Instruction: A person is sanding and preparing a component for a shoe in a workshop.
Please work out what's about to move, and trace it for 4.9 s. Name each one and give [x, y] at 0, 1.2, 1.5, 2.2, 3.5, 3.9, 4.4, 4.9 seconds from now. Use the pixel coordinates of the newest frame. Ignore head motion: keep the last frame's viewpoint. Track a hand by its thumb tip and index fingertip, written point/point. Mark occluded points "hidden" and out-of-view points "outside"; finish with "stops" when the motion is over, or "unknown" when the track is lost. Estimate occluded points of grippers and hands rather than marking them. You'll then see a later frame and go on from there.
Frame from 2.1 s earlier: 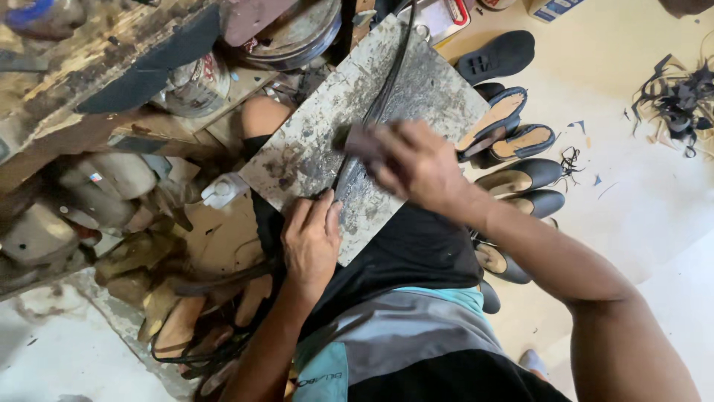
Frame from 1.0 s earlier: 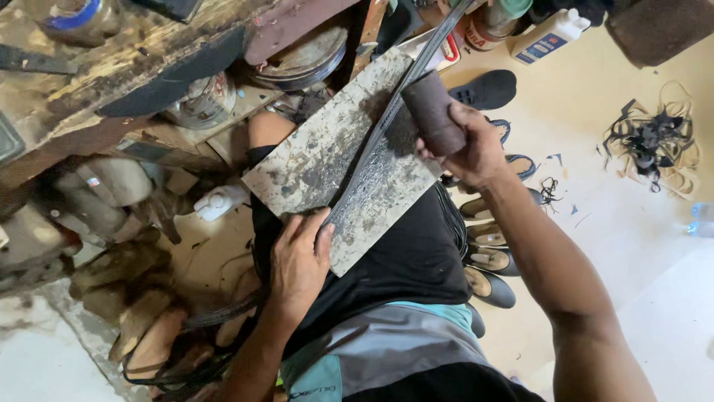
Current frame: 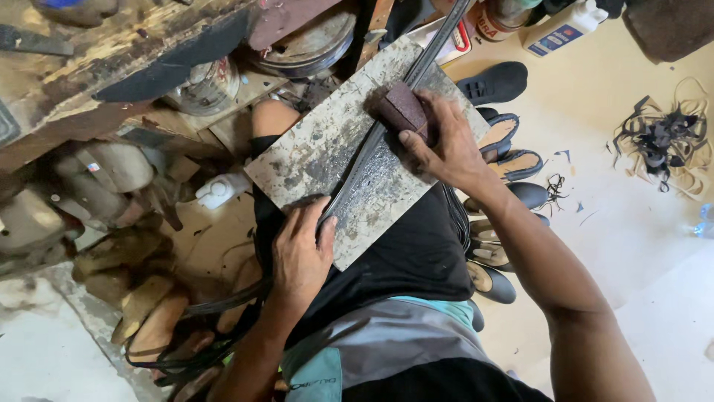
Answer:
rolled brown sandpaper: [406, 112] [366, 169] [364, 184] [387, 137] [403, 100] [392, 140] [358, 172] [380, 146]
black rubber welt strip: [361, 159] [373, 132] [370, 137] [361, 160] [357, 163] [363, 172] [378, 136] [354, 178]
left hand: [331, 216]/[329, 195] [330, 210]/[330, 205] [330, 209]/[329, 210] [338, 202]/[334, 200] [301, 220]/[302, 211] [342, 189]/[337, 189] [325, 199]/[325, 200] [332, 215]/[328, 210]
right hand: [401, 136]/[418, 92] [377, 184]/[372, 150] [376, 195]/[366, 162] [391, 163]/[387, 133] [403, 126]/[416, 79] [399, 156]/[410, 111] [365, 190]/[362, 153] [387, 170]/[397, 128]

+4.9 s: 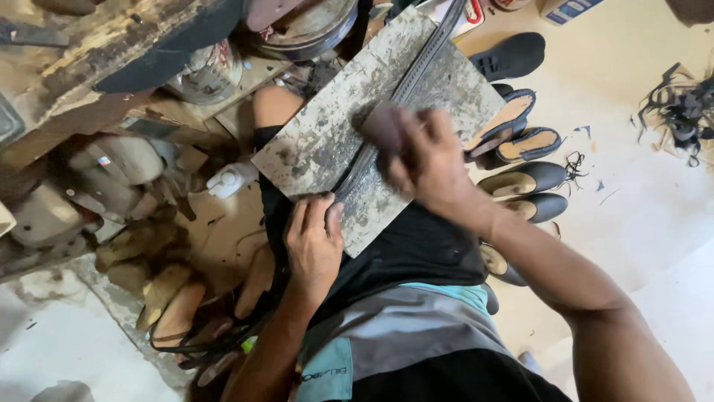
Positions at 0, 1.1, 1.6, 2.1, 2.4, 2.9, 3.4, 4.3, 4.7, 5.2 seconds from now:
rolled brown sandpaper: [385, 130] [412, 101] [355, 173] [398, 116] [385, 129] [425, 84] [437, 80] [351, 175] [367, 139] [360, 156]
black rubber welt strip: [359, 164] [372, 143] [380, 124] [366, 147] [360, 155] [375, 130] [380, 120] [388, 102] [399, 87] [386, 110]
left hand: [338, 203]/[334, 197] [345, 189]/[342, 184] [330, 205]/[325, 198] [320, 212]/[316, 204] [323, 220]/[316, 212] [322, 222]/[317, 221] [336, 183]/[335, 178] [345, 202]/[335, 192] [343, 210]/[330, 182] [438, 85]/[435, 40]
right hand: [393, 154]/[402, 109] [403, 135]/[417, 90] [365, 194]/[361, 151] [392, 145]/[405, 102] [381, 172]/[383, 130] [420, 120]/[435, 70] [432, 116]/[443, 66] [362, 189]/[353, 148] [373, 166]/[374, 120] [366, 179]/[368, 132]

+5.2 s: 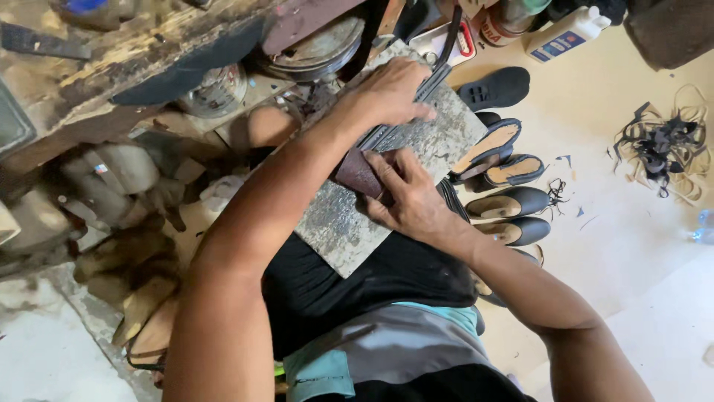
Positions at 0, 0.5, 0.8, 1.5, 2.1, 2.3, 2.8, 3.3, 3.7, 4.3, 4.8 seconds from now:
rolled brown sandpaper: [360, 174] [391, 168] [371, 181] [355, 234] [357, 271] [379, 209] [366, 214] [382, 261] [429, 212] [351, 185] [382, 178]
black rubber welt strip: [385, 132] [403, 114] [392, 120] [380, 141] [380, 133] [392, 122] [390, 128] [388, 118] [368, 184] [320, 218] [224, 246]
left hand: [435, 112]/[432, 71] [401, 137]/[386, 130] [397, 138]/[385, 130] [388, 140]/[381, 127] [388, 138]/[380, 127] [391, 141]/[381, 128] [390, 141]/[384, 130] [386, 139]/[382, 126] [331, 247]/[328, 249] [291, 276]/[284, 247] [245, 308]/[246, 301]
right hand: [365, 196]/[369, 153] [402, 200]/[399, 148] [378, 226]/[367, 184] [375, 251]/[355, 207] [381, 282]/[350, 254] [379, 229]/[376, 182] [370, 232]/[367, 190] [390, 278]/[376, 246] [446, 224]/[416, 194] [362, 193]/[342, 167] [385, 190]/[380, 175]

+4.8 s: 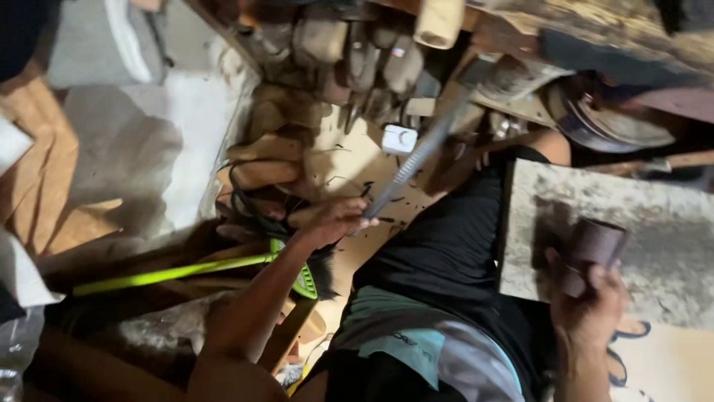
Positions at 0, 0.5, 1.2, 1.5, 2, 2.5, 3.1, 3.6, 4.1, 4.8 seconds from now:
rolled brown sandpaper: [590, 256] [586, 248] [587, 246] [584, 241] [588, 258] [701, 265] outside outside [644, 251] outside
black rubber welt strip: [404, 173] [299, 166] [354, 131] stops
black rubber welt strip: [254, 218] [254, 218] [252, 194] [250, 177] [491, 172] outside outside outside [694, 261] [591, 241]
left hand: [371, 225]/[372, 221] [302, 157]/[298, 156] [269, 203]/[259, 203] [249, 179]/[245, 182] [411, 187]/[421, 181] [542, 235]/[559, 216] [563, 195]/[587, 201] [570, 247]/[590, 248] [540, 240]/[560, 239] [614, 280]/[632, 242]
right hand: [584, 266]/[588, 252] [594, 261]/[592, 243] [590, 262]/[581, 242] [584, 258]/[574, 227] [594, 274]/[588, 249] [712, 291]/[685, 252] outside [707, 321]/outside [619, 268]/[670, 247] [700, 296]/outside

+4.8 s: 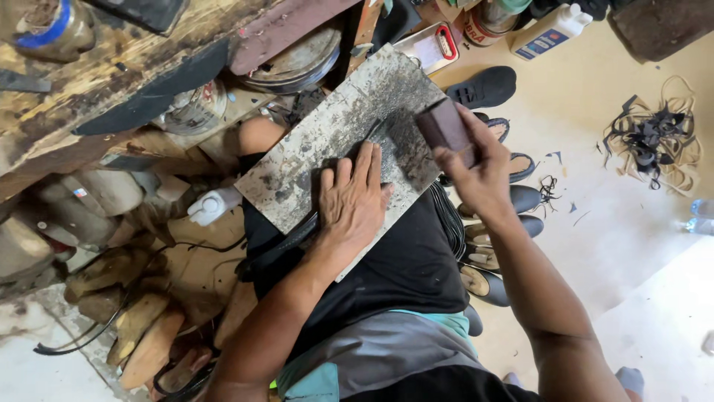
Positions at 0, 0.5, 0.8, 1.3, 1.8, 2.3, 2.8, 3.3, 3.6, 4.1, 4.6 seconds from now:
rolled brown sandpaper: [446, 134] [395, 131] [370, 165] [370, 165] [372, 165] [362, 192] [379, 154] [375, 156] [384, 134] [397, 129] [378, 161]
black rubber welt strip: [312, 223] [358, 161] [303, 242] [306, 245] [307, 245] [342, 211] [351, 201] [349, 202] [353, 198] [356, 197] [349, 207]
left hand: [394, 186]/[376, 148] [379, 206]/[364, 170] [376, 207]/[362, 178] [377, 204]/[363, 180] [377, 207]/[364, 181] [341, 224]/[345, 213] [345, 223]/[339, 233] [347, 225]/[342, 239] [344, 227]/[340, 242] [341, 231]/[332, 230] [331, 231]/[328, 239]
right hand: [434, 150]/[451, 107] [396, 155]/[401, 110] [382, 172]/[377, 140] [382, 177]/[380, 140] [381, 177]/[383, 136] [377, 196]/[373, 161] [383, 184]/[385, 143] [380, 186]/[377, 152] [385, 163]/[386, 119] [395, 151]/[404, 105] [377, 189]/[386, 147]

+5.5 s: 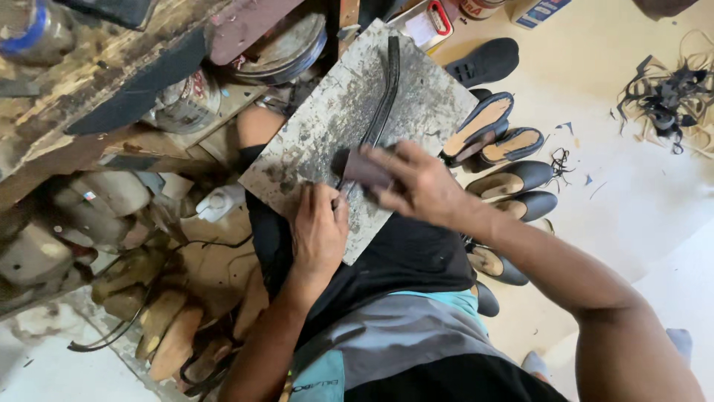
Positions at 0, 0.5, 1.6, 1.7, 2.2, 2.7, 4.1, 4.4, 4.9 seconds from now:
rolled brown sandpaper: [368, 169] [405, 103] [352, 190] [390, 109] [394, 120] [351, 188] [363, 148] [353, 178] [362, 147]
black rubber welt strip: [374, 128] [353, 168] [362, 146] [355, 166] [347, 171] [365, 142] [347, 175] [364, 136] [343, 180]
left hand: [341, 195]/[334, 197] [321, 228]/[315, 222] [329, 218]/[328, 227] [333, 215]/[329, 223] [305, 239]/[306, 227] [325, 212]/[321, 221] [339, 193]/[335, 192] [332, 198]/[330, 200] [329, 214]/[322, 212]
right hand: [375, 181]/[366, 146] [403, 127]/[409, 80] [363, 199]/[354, 168] [389, 148]/[387, 117] [396, 143]/[399, 96] [367, 194]/[366, 157] [370, 178]/[370, 142] [364, 189]/[359, 150] [367, 179]/[365, 141]

